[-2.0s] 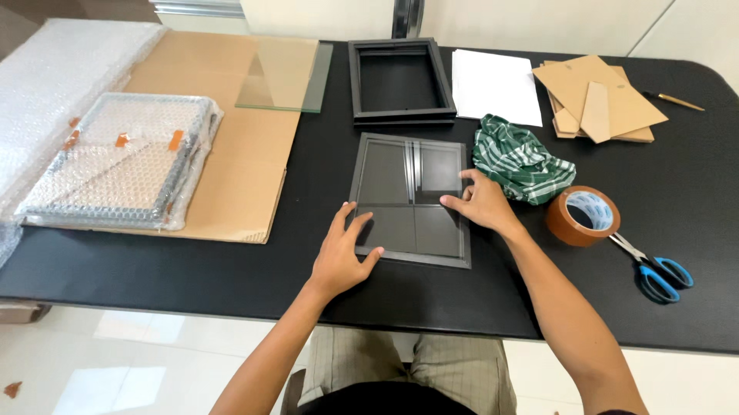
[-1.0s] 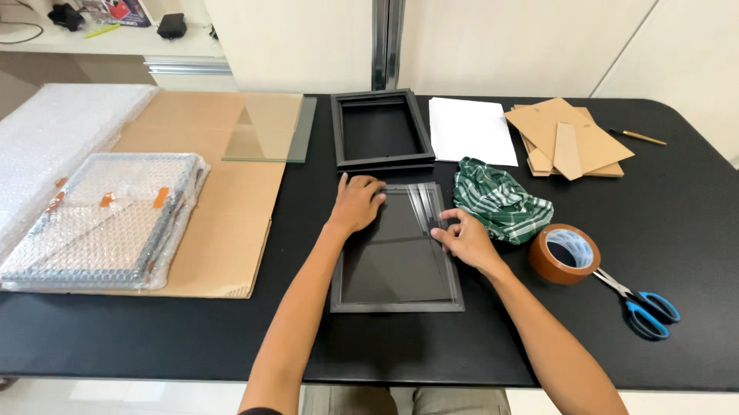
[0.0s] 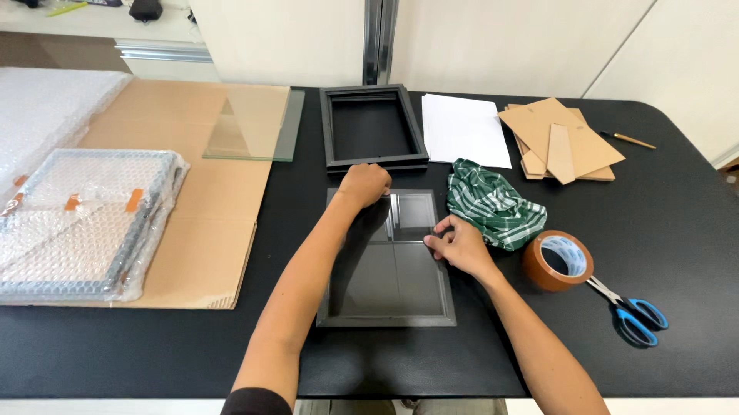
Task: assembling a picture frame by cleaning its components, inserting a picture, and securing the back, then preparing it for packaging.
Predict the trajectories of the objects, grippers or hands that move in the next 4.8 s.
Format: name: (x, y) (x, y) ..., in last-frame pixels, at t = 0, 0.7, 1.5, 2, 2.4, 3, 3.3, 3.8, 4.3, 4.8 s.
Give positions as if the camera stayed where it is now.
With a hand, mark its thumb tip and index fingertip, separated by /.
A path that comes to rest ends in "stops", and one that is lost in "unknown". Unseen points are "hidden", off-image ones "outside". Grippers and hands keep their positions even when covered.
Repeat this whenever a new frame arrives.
left hand: (385, 191)/(383, 188) (383, 193)/(383, 191) (328, 282)/(330, 224) (327, 284)/(326, 224) (339, 268)/(326, 220) (328, 269)/(327, 222) (351, 260)/(333, 222) (351, 260)/(333, 224) (343, 247)/(337, 218) (389, 245)/(378, 227)
right hand: (426, 242)/(434, 234) (423, 242)/(433, 234) (431, 240)/(434, 230) (429, 242)/(433, 233) (436, 241)/(428, 233) (436, 244)/(428, 234) (430, 239)/(429, 237) (429, 240)/(430, 238) (439, 241)/(439, 239) (461, 226)/(462, 219)

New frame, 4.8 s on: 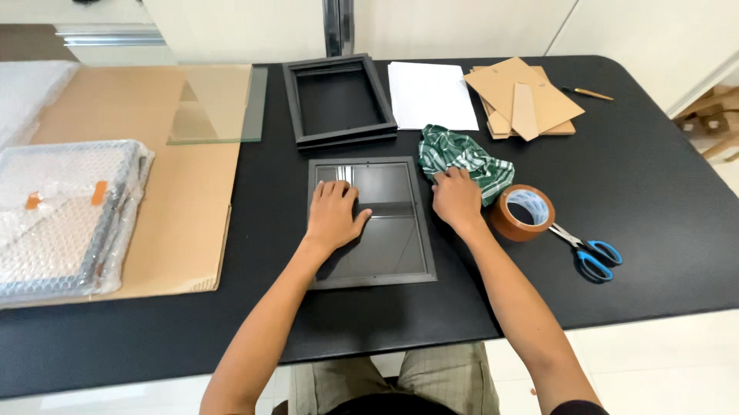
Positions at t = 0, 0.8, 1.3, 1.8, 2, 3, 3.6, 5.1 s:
green plaid cloth: (464, 161) (464, 161) (438, 142) (348, 224) (354, 239) (462, 167) stops
robot picture print with white back: (431, 96) (431, 96) (431, 96) (431, 96) (431, 96) (431, 96) (435, 91) (352, 170)
left hand: (367, 212)/(356, 196) (338, 195)/(337, 196) (336, 220)/(311, 175) (334, 241)/(308, 182) (333, 242)/(308, 183) (394, 192)/(391, 176) (393, 187)/(392, 175) (333, 194)/(331, 161)
right hand: (436, 188)/(437, 181) (421, 130)/(434, 117) (447, 143)/(453, 104) (347, 220)/(342, 199) (355, 232)/(349, 213) (434, 131)/(427, 127) (441, 121)/(439, 121) (383, 182)/(372, 183)

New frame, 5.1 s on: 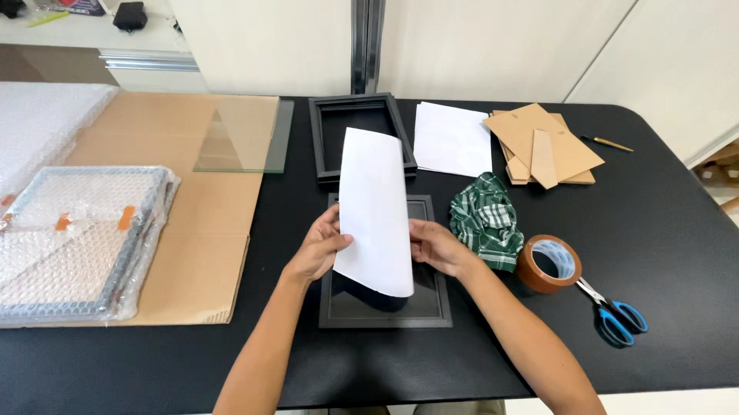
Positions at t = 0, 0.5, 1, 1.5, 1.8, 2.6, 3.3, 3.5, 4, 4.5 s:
robot picture print with white back: (374, 213) (393, 204) (394, 210) (390, 255) (383, 256) stops
left hand: (354, 238)/(355, 204) (344, 219)/(344, 215) (327, 211)/(332, 209) (330, 233)/(329, 224) (343, 243)/(338, 218) (367, 245)/(361, 217) (382, 311)/(380, 255) (395, 293)/(383, 249) (393, 284)/(397, 251) (366, 237)/(361, 212)
right hand: (404, 226)/(393, 225) (443, 213)/(442, 210) (445, 219)/(441, 215) (436, 250)/(430, 217) (428, 257)/(421, 228) (392, 244)/(399, 216) (410, 302)/(405, 242) (404, 302)/(401, 243) (389, 295)/(393, 244) (394, 260)/(400, 217)

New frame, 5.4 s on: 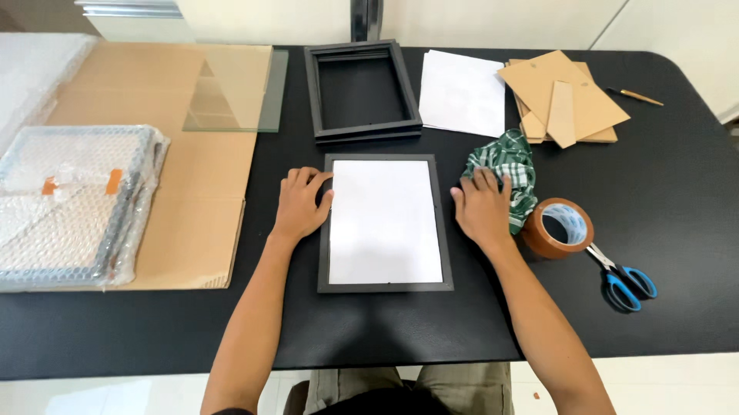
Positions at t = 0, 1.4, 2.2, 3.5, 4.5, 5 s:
green plaid cloth: (503, 176) (501, 177) (508, 172) (400, 173) (434, 93) (500, 158)
brown backing board with stand: (563, 97) (563, 97) (575, 106) (399, 147) (392, 145) (375, 131)
left hand: (330, 192)/(331, 177) (532, 193)/(524, 194) (532, 199)/(532, 189) (376, 197)/(376, 176) (371, 192)/(372, 195) (350, 178)/(347, 175)
right hand: (452, 189)/(463, 179) (581, 148)/(583, 149) (585, 136)/(586, 144) (415, 206)/(393, 174) (445, 108)/(439, 74) (499, 138)/(512, 124)

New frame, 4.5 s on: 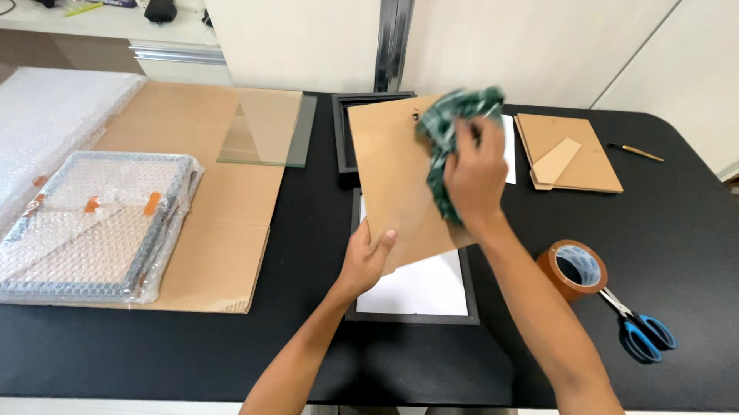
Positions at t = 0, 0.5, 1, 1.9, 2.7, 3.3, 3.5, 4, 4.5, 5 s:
green plaid cloth: (455, 138) (510, 200) (533, 219) stops
brown backing board with stand: (416, 182) (400, 169) (433, 235) (406, 252) stops
left hand: (395, 223)/(395, 226) (376, 210)/(371, 207) (347, 206)/(347, 203) (361, 237)/(360, 223) (394, 260)/(376, 226) (372, 258)/(355, 242) (372, 259)/(356, 241) (371, 258)/(358, 242) (388, 262)/(365, 235) (413, 313)/(409, 307)
right hand: (464, 152)/(460, 123) (510, 182)/(522, 169) (472, 228)/(480, 207) (437, 248)/(455, 230) (468, 238)/(469, 230) (456, 254)/(459, 240) (457, 253)/(457, 239) (454, 253)/(454, 245) (439, 222)/(441, 218) (413, 201)/(409, 194)

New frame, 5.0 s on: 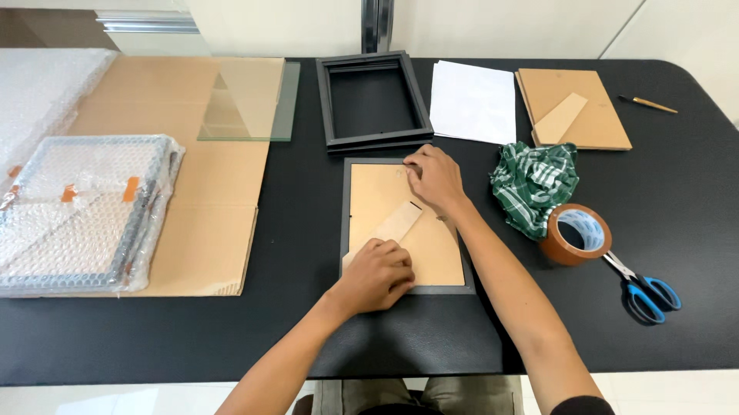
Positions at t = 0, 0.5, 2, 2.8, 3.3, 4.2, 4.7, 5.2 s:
black picture frame: (404, 225) (404, 225) (411, 213) (454, 152) (445, 172) (467, 170) (447, 176) (469, 186)
clear glass pane: hidden hidden hidden (453, 152) (445, 172) (466, 173) (447, 176) (469, 186)
robot picture print with white back: hidden hidden hidden (453, 155) (445, 174) (468, 176) (451, 178) (470, 192)
left hand: (412, 285)/(408, 280) (410, 285)/(409, 281) (361, 229)/(344, 197) (446, 250)/(456, 218) (396, 217)/(366, 181) (368, 235)/(371, 206) (357, 219)/(355, 191) (417, 253)/(450, 223)
right hand: (409, 171)/(405, 163) (408, 173)/(406, 175) (454, 221)/(474, 199) (435, 237)/(436, 208) (493, 191)/(476, 194) (540, 187)/(489, 181) (519, 182)/(480, 184) (523, 177)/(509, 203)

